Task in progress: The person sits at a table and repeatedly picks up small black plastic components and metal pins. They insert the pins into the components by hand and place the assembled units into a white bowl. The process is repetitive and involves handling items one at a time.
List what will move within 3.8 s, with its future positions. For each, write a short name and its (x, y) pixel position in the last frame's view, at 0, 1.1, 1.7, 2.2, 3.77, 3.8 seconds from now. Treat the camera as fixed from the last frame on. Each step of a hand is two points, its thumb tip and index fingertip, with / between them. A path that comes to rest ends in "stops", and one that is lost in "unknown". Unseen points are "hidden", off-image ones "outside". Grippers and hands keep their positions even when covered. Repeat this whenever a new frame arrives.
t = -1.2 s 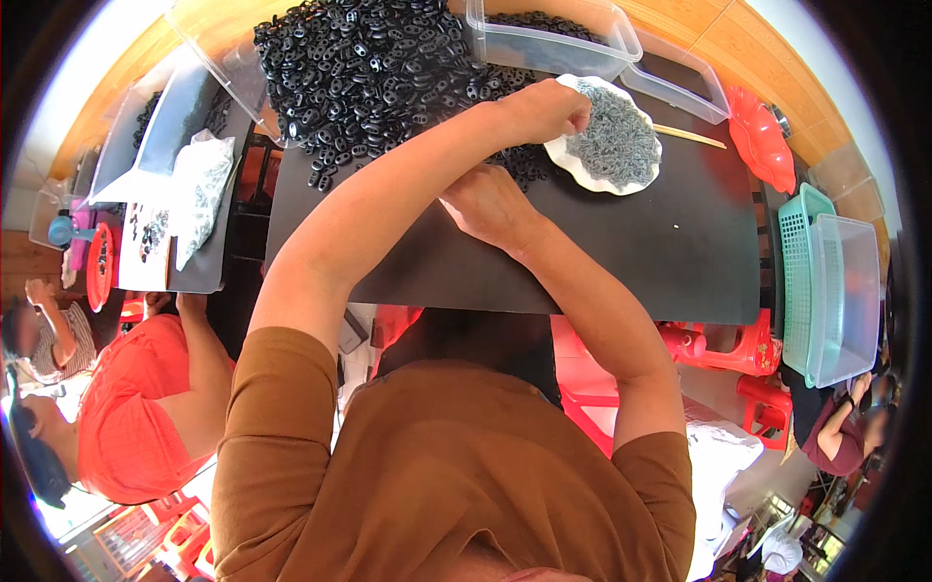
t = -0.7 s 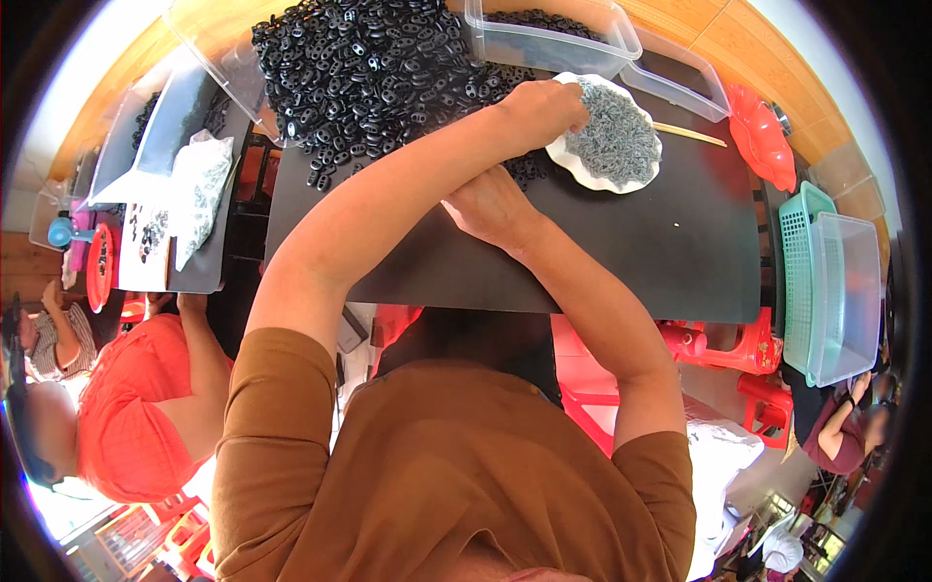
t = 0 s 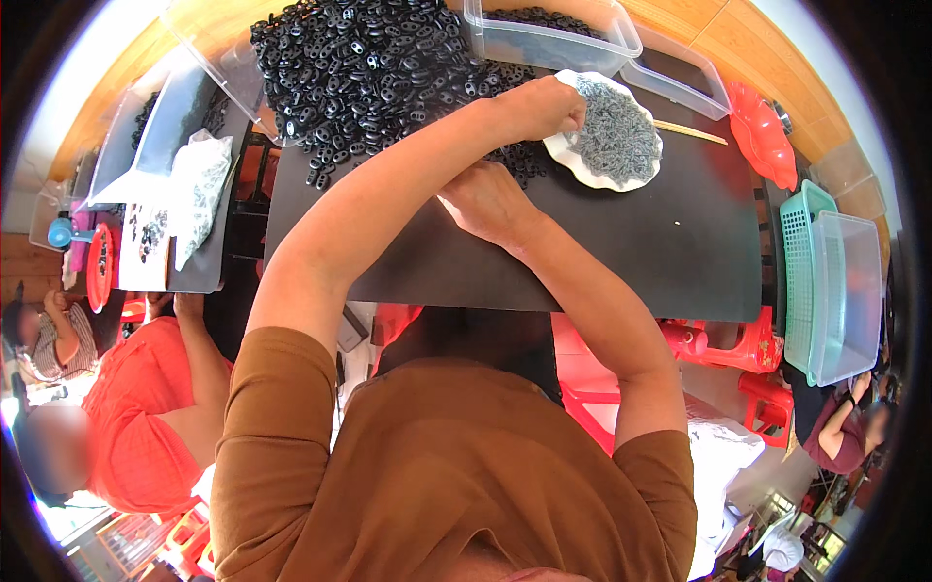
small metal pin: hidden (428, 143) (440, 159) hidden hidden hidden
left hand: (574, 124)/(574, 123) (420, 142)/(426, 139) (431, 165)/(434, 159) (436, 168)/(439, 164) (461, 162)/(462, 158) (464, 162)/(466, 158)
right hand: (444, 187)/(412, 175) (447, 167)/(448, 159) (449, 170)/(449, 160) (450, 174)/(451, 168) (474, 157)/(477, 157) (478, 157)/(482, 156)

